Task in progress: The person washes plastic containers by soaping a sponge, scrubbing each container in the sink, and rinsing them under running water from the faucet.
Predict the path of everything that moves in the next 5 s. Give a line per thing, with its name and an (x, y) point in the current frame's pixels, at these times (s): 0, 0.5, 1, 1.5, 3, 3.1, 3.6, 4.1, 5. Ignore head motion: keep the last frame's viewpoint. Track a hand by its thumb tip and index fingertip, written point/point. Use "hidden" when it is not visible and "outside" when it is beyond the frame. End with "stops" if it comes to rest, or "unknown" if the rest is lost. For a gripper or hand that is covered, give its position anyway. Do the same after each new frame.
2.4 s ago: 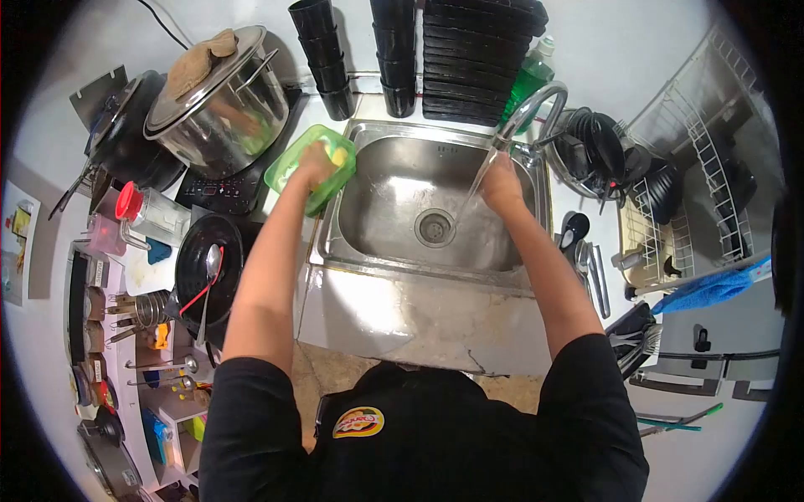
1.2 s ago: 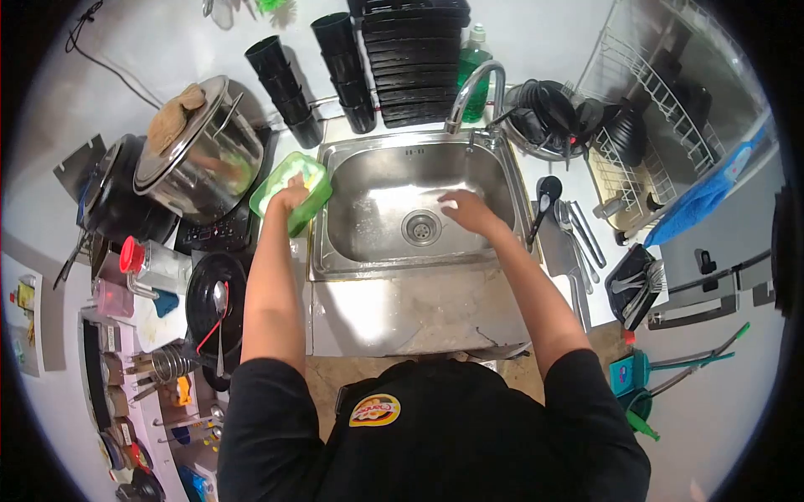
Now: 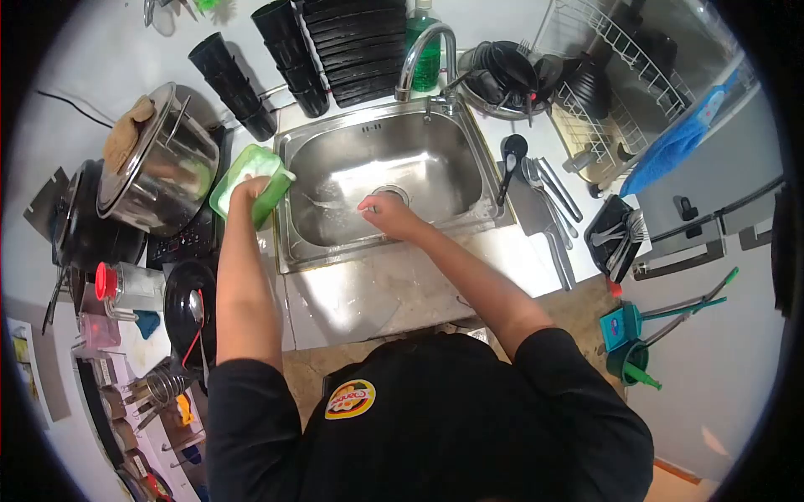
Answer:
yellow-green sponge: (255, 179) (214, 116) (271, 169) (214, 125) (238, 143) (262, 160) (228, 149) (254, 118) (370, 149)
black rectangular plastic tray: outside outside outside outside outside outside outside (355, 119) (392, 171)
left hand: (281, 180)/(279, 173) (220, 124)/(212, 121) (272, 172)/(263, 171) (224, 128)/(214, 127) (247, 136)/(233, 148) (272, 168)/(258, 157) (228, 155)/(228, 146) (249, 113)/(246, 104) (364, 156)/(367, 150)
right hand: (365, 214)/(362, 210) (396, 197)/(393, 192) (413, 204)/(409, 198) (419, 194)/(414, 189) outside outside outside (338, 78)/(335, 59) (391, 120)/(380, 126)

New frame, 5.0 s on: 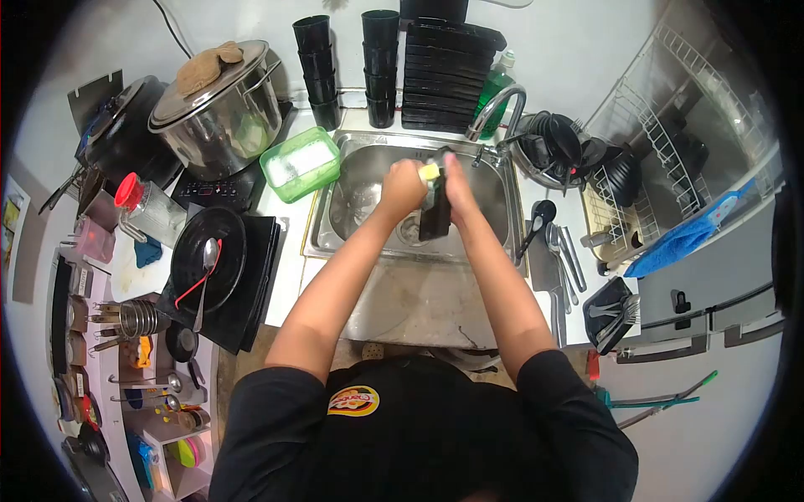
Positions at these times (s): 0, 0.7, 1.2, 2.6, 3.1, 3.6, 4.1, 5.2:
yellow-green sponge: (428, 172) (437, 187) (393, 149) (462, 203) (456, 194) (411, 185) (374, 189) (326, 154)
black rectangular plastic tray: (436, 198) (453, 189) (430, 185) (420, 184) (437, 180) (442, 175) (461, 213) (460, 230)
black rectangular plastic tray: (457, 33) (457, 33) (457, 33) (457, 33) (457, 33) (457, 33) (457, 33) (460, 15)
left hand: (422, 175)/(425, 171) (435, 215)/(436, 184) (418, 155)/(405, 143) (469, 206)/(453, 194) (479, 203)/(457, 192) (430, 179)/(433, 186) (385, 198)/(371, 193) (321, 163)/(314, 153)
right hand: (453, 153)/(439, 155) (472, 162)/(460, 166) (436, 206)/(434, 188) (456, 188)/(439, 180) (473, 196)/(460, 189) (465, 180)/(453, 182) (452, 237)/(456, 219) (487, 38)/(491, 9)

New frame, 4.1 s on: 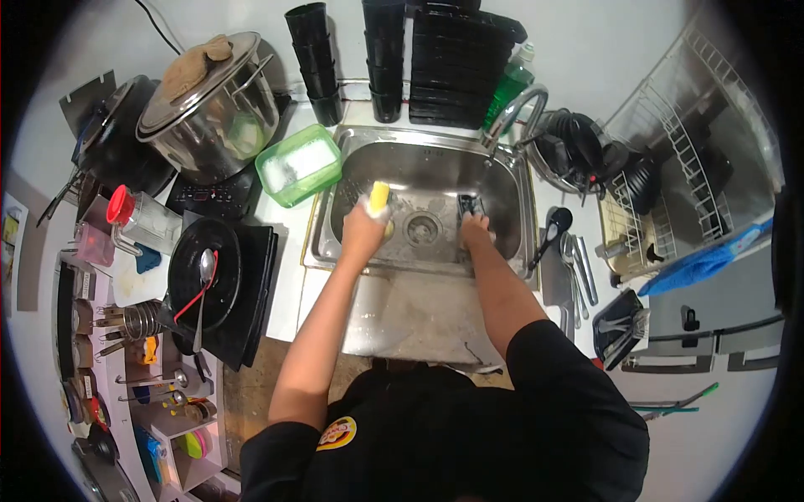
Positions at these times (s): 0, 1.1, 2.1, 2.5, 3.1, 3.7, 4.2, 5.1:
yellow-green sponge: (378, 197) (327, 152) (323, 177) (326, 210) (360, 194) (476, 213) (465, 206) (455, 180)
green plastic soap tub: (299, 166) (299, 166) (319, 210) (325, 245) (311, 288) stops
black rectangular plastic tray: (471, 216) (469, 235) stops
black rectangular plastic tray: (472, 20) (474, 1) (408, 238) (406, 243) (406, 243) (467, 186) (472, 215) (478, 232)
left hand: (390, 208)/(375, 201) (321, 162)/(314, 151) (331, 190)/(322, 195) (336, 225)/(325, 231) (366, 207)/(350, 185) (473, 222)/(475, 206) (460, 237)/(459, 205) (469, 186)/(458, 180)
right hand: (461, 241)/(466, 220) (506, 28)/outside (422, 191)/(392, 209) (415, 204)/(387, 221) (418, 194)/(382, 223) (493, 169)/(461, 179) (480, 163)/(456, 170) (462, 230)/(464, 214)

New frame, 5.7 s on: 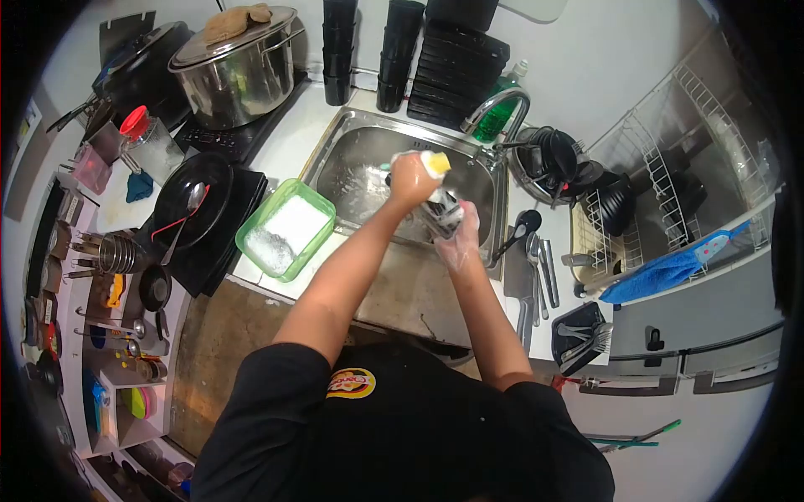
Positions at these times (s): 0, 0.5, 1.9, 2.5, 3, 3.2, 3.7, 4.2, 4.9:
yellow-green sponge: (435, 164) (417, 171) (277, 183) (315, 129) (430, 133) (415, 159) (435, 185) (443, 187) (463, 191)
black rectangular plastic tray: (469, 36) (469, 36) (463, 32) (544, 48) (410, 185) (400, 204) (434, 203) (455, 186) (410, 183)
left hand: (442, 172)/(433, 166) (438, 179)/(425, 180) (283, 195)/(280, 188) (314, 133)/(307, 119) (427, 147)/(427, 127) (409, 159)/(412, 147) (436, 191)/(444, 181) (445, 214)/(443, 187) (472, 200)/(459, 186)
right hand: (460, 200)/(446, 194) (425, 189)/(420, 187) (484, 52)/(492, 37) (571, 56)/(583, 56) (445, 125)/(418, 122) (436, 144)/(401, 149) (459, 151)/(424, 162) (466, 157)/(436, 166) (432, 196)/(438, 178)

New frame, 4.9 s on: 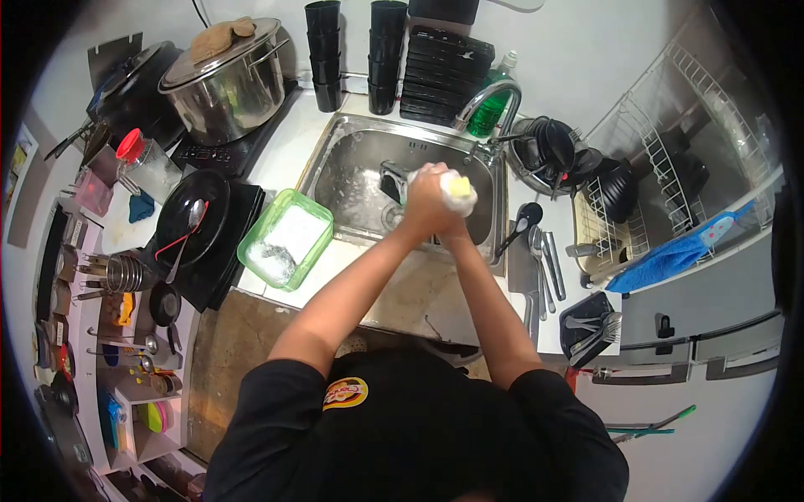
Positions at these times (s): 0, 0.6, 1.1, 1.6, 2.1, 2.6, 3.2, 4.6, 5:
yellow-green sponge: (459, 190) (424, 167) (399, 169) (275, 196) (290, 230) (281, 162) (413, 107) (388, 115) (452, 188)
black rectangular plastic tray: (404, 186) (437, 205) (437, 186) (444, 209) (442, 216) (442, 216) (442, 216) (442, 216) hidden
black rectangular plastic tray: (454, 39) (454, 39) (454, 39) (454, 39) (447, 38) (463, 34) (408, 177) (432, 163) (407, 182)
left hand: (468, 198)/(454, 185) (434, 177)/(422, 170) (413, 171)/(406, 178) (295, 199)/(273, 186) (299, 247)/(304, 224) (282, 173)/(268, 152) (421, 116)/(406, 107) (412, 125)/(407, 120) (459, 182)/(448, 172)
right hand: (428, 197)/(433, 178) (461, 208)/(448, 198) (433, 202)/(435, 189) (442, 216)/(441, 202) (479, 50)/(478, 34) (487, 32)/(498, 25) (430, 113)/(422, 109) (466, 174)/(450, 159) (434, 197)/(438, 179)

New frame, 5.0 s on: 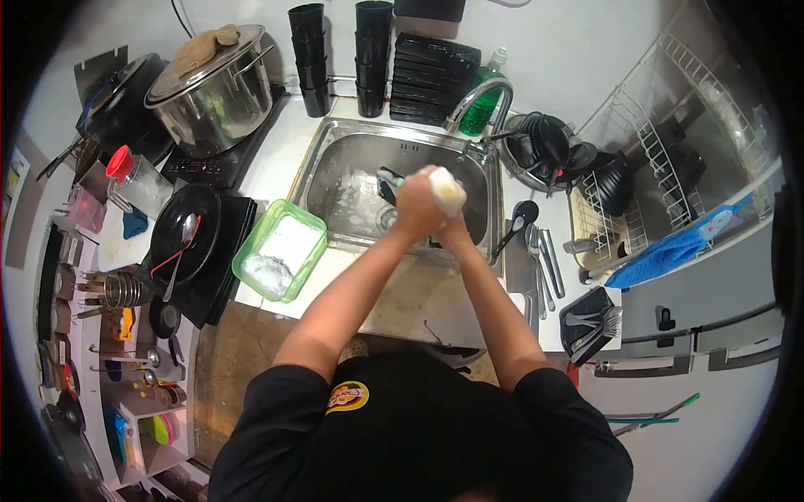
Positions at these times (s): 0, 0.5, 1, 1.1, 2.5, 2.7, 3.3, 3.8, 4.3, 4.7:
yellow-green sponge: (446, 192) (452, 213) (410, 183) (364, 166) (283, 222) (286, 235) (354, 107) (415, 165) (415, 165) (423, 184)
black rectangular plastic tray: (400, 187) (403, 186) (424, 175) (432, 193) (422, 207) stops
black rectangular plastic tray: (438, 46) (438, 46) (438, 46) (438, 46) (437, 38) (457, 31) (373, 157) (412, 208) (418, 217) (425, 201)
left hand: (452, 185)/(441, 175) (462, 217)/(447, 198) (433, 187)/(414, 188) (395, 168)/(372, 176) (304, 216)/(286, 220) (298, 247)/(286, 231) (376, 104)/(357, 81) (413, 174)/(416, 167) (418, 169)/(413, 160) (425, 189)/(421, 186)
right hand: (428, 201)/(431, 182) (454, 211)/(433, 200) (429, 195)/(427, 187) (431, 216)/(432, 197) (462, 37)/(472, 36) (483, 31)/(495, 31) (414, 99)/(396, 95) (436, 145)/(415, 150) (433, 153)/(420, 155) (445, 149)/(429, 154)

